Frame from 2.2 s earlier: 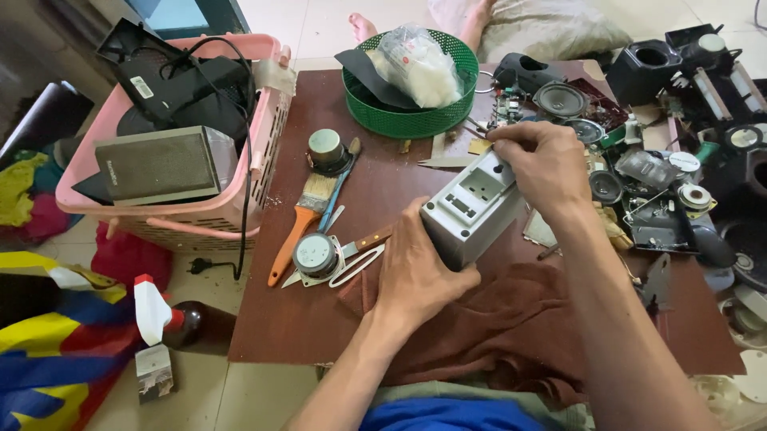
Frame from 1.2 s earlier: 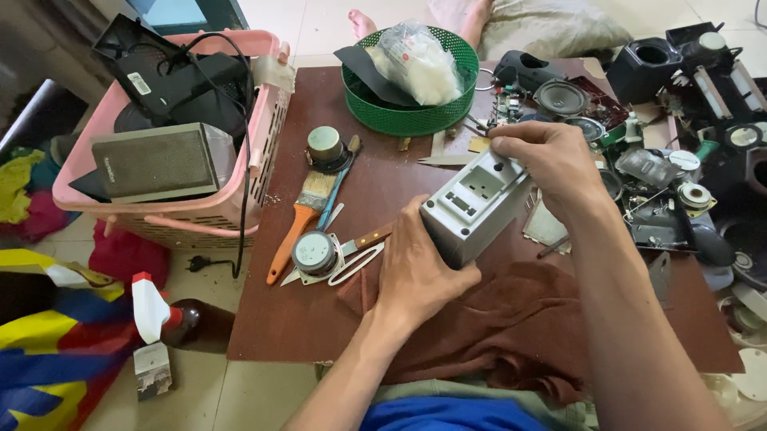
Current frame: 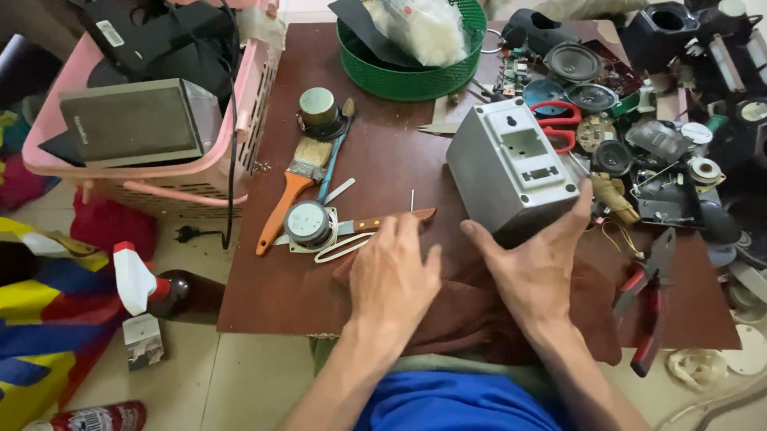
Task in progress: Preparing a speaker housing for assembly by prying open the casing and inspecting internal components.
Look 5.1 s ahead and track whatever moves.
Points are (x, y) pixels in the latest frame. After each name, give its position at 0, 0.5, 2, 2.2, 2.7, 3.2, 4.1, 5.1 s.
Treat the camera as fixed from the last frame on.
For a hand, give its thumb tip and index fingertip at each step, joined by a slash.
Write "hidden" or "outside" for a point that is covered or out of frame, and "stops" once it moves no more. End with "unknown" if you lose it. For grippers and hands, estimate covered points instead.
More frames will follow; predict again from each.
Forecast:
grey plastic speaker housing: (509, 168) (490, 173) (481, 184) (481, 180) (486, 178) (480, 180) stops
red-handled screwdriver: (411, 211) (399, 227) (386, 213) (381, 213) (400, 205) (398, 205) (397, 205) (379, 214)
left hand: (433, 249)/(413, 227) (401, 229)/(402, 233) (404, 203)/(408, 200) (401, 202)/(408, 196) (408, 208)/(406, 204) (399, 201)/(399, 222) (403, 212)/(391, 212) (409, 203)/(399, 215)
right hand: (469, 228)/(588, 183) (477, 224)/(548, 164) (480, 220)/(562, 145) (467, 216)/(552, 138) (472, 219)/(540, 149) stops

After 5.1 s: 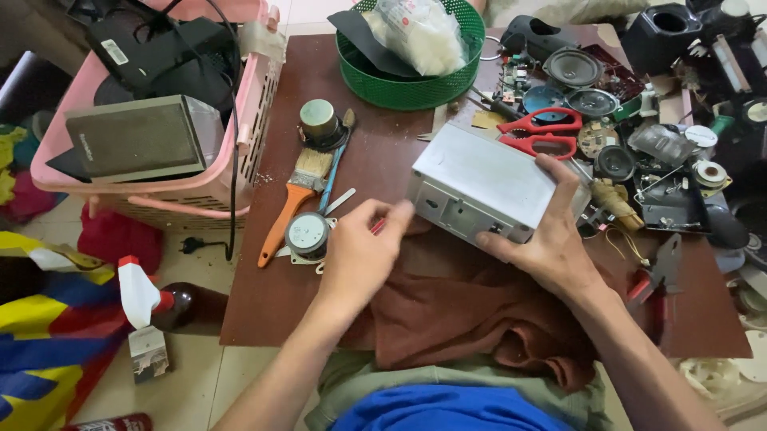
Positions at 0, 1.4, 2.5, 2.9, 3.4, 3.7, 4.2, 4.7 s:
left hand: (413, 210)/(403, 222) (369, 197)/(379, 223) (384, 196)/(396, 221) (400, 222)/(376, 227) (397, 221)/(387, 222) (378, 209)/(393, 217) (399, 230)/(381, 223) (394, 226)/(384, 216)
right hand: (475, 241)/(542, 155) (468, 241)/(540, 153) (480, 224)/(538, 150) (472, 237)/(536, 157) stops

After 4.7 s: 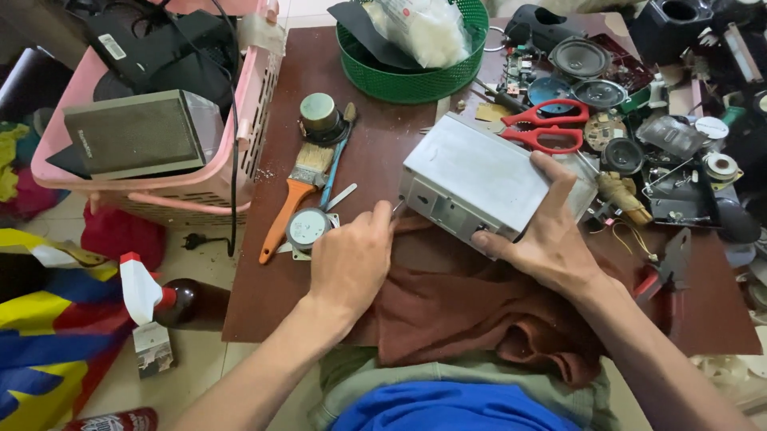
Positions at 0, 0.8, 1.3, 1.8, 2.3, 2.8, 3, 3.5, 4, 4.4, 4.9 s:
grey plastic speaker housing: (473, 181) (475, 183) (476, 180) (477, 180) (464, 180) (458, 180) (460, 180) (460, 182) (464, 180) (463, 178) (476, 174)
red-handled screwdriver: (392, 214) (392, 214) (384, 218) (388, 221) (398, 219) (394, 216) (378, 226) (393, 220) (397, 215) stops
left hand: (391, 226)/(381, 216) (398, 221)/(373, 224) (381, 194)/(394, 218) (407, 217)/(390, 240) (397, 223)/(402, 232) (388, 218)/(391, 241) (367, 212)/(388, 220) (396, 231)/(378, 241) (391, 209)/(405, 240) (396, 220)/(400, 248) (394, 218)/(414, 229)
right hand: (470, 239)/(538, 155) (476, 236)/(536, 153) (479, 230)/(537, 149) (475, 236)/(537, 147) (454, 209)/(517, 142) (450, 218)/(492, 130) (452, 212)/(493, 122) (452, 218)/(490, 130) (449, 211)/(482, 126) (456, 218)/(494, 102) (476, 235)/(557, 134)

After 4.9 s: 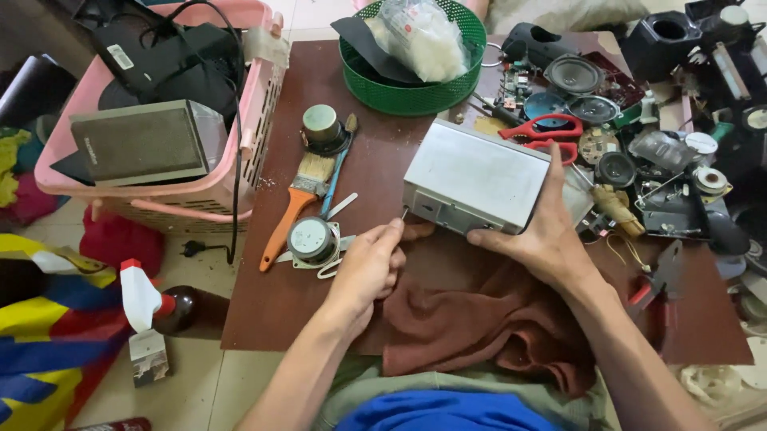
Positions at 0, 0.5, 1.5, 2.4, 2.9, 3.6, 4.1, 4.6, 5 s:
left hand: (395, 223)/(415, 234) (395, 210)/(412, 227) (407, 219)/(387, 237) (399, 211)/(403, 246) (385, 216)/(413, 232) (392, 203)/(402, 219) (406, 232)/(387, 232) (389, 210)/(391, 247) (376, 200)/(395, 225)
right hand: (475, 240)/(554, 143) (481, 220)/(544, 139) (475, 224)/(545, 140) (468, 229)/(543, 140) (469, 228)/(546, 140) (472, 226)/(547, 139) (473, 227)/(548, 140) (469, 223)/(545, 138) (472, 219)/(547, 136)

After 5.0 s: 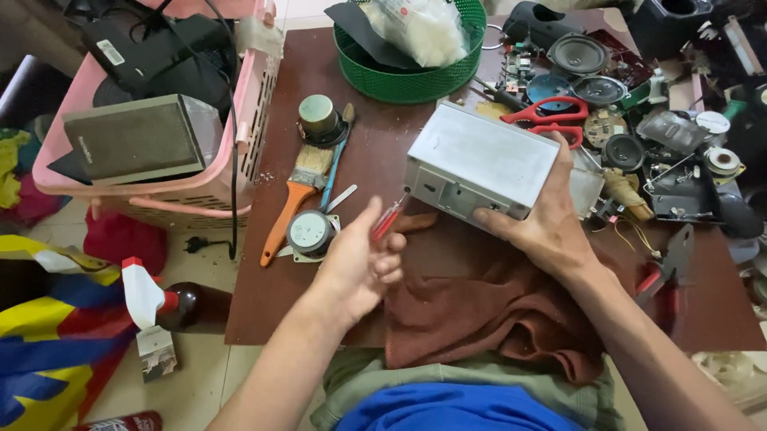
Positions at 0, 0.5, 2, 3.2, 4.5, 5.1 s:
red-handled screwdriver: (388, 218) (395, 212) stops
left hand: (373, 195)/(394, 221) (406, 224)/(382, 224) (387, 201)/(400, 234) (406, 215)/(404, 247) (405, 213)/(398, 249) (381, 200)/(391, 229)

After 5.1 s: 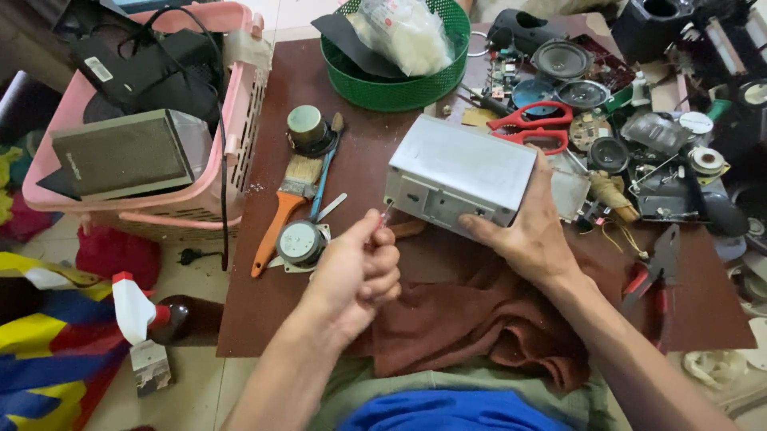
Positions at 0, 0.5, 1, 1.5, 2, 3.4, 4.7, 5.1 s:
grey plastic speaker housing: (461, 178) (468, 175) (479, 164) (483, 169) (478, 166) (484, 202) (522, 194) (520, 194)
red-handled screwdriver: (382, 219) (385, 212) (372, 227) (346, 203) (376, 165) (386, 173) (379, 144) (375, 145)
grey speaker front panel with mesh grille: hidden hidden hidden hidden (414, 153) (414, 203) stops
left hand: (369, 211)/(379, 240) (394, 218)/(375, 232) (356, 222)/(378, 239) (341, 207)/(363, 227) (435, 191)/(400, 182) (432, 152)/(415, 180) (381, 154)/(429, 176) (379, 151)/(427, 175)
right hand: (450, 221)/(523, 136) (449, 223)/(535, 138) (465, 214)/(549, 138) (475, 196)/(554, 136) (545, 148)/(496, 155) (528, 163)/(515, 184) (559, 149)/(512, 167) (563, 148)/(511, 163)

